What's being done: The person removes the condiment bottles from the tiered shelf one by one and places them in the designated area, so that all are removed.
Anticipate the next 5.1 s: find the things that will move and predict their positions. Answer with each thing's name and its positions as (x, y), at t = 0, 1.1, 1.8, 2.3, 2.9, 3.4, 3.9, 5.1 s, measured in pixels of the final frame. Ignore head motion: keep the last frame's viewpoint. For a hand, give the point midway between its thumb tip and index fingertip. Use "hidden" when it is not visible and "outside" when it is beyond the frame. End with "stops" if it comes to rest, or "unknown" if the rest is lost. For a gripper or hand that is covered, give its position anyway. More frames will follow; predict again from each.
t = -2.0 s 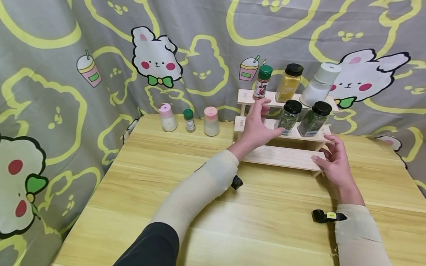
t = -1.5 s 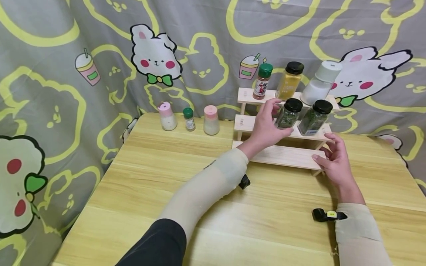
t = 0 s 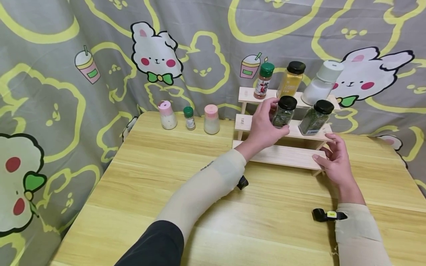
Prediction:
small black-capped herb jar: (284, 112) (244, 103) (213, 109) (209, 119) (207, 125) (208, 131) (210, 136) (209, 137)
left hand: (285, 112) (245, 102) (213, 109) (210, 118) (208, 125) (209, 130) (211, 136) (211, 133)

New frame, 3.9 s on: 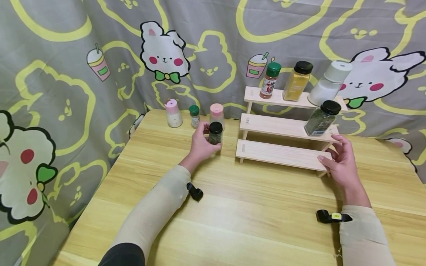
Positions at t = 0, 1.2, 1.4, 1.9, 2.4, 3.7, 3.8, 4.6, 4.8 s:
left hand: (216, 135) (216, 132) (217, 129) (219, 120) (229, 111) (297, 117) (301, 117) (324, 115) (326, 115)

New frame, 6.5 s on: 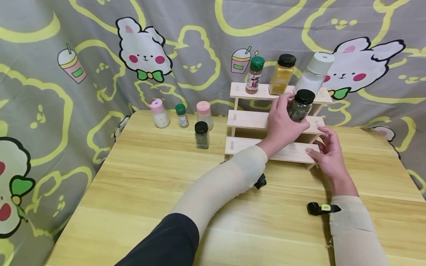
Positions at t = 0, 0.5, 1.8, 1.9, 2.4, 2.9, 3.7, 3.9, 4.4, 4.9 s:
larger black-capped herb jar: (300, 106) (295, 104) (242, 94) (235, 93) (194, 95) (175, 105) (171, 119) (172, 121) (173, 126) (175, 129)
left hand: (302, 107) (297, 105) (244, 94) (236, 93) (196, 93) (178, 103) (173, 118) (174, 121) (175, 126) (177, 129)

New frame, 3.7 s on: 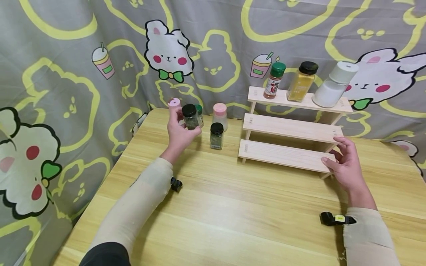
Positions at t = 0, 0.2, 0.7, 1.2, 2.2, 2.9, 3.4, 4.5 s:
larger black-capped herb jar: (190, 118) (191, 121) (190, 126) (191, 129) (192, 130) stops
left hand: (192, 118) (192, 120) (192, 126) (193, 128) (193, 126) (190, 115) (193, 104) (226, 85)

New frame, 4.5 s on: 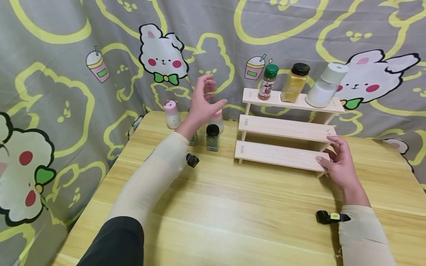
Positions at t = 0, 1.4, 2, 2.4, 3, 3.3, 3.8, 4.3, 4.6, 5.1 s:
green-capped red spice bottle: (268, 82) (268, 82) (268, 82) (266, 79) (255, 77) (249, 73) (227, 72) (202, 71) (189, 73) (169, 86)
left hand: (220, 86) (269, 75) (272, 76) (269, 74) (258, 71) (252, 69) (228, 66) (202, 65) (189, 67) (169, 81)

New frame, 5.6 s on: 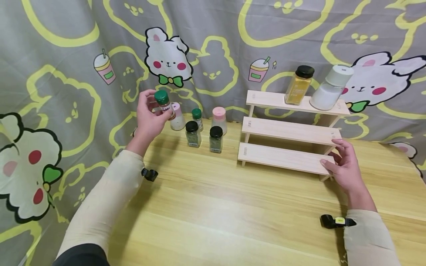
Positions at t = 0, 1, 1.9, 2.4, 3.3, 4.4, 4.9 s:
green-capped red spice bottle: (164, 105) (167, 124) (170, 132) stops
left hand: (164, 100) (167, 122) (169, 130) (168, 131) (168, 127) (174, 100) (187, 88)

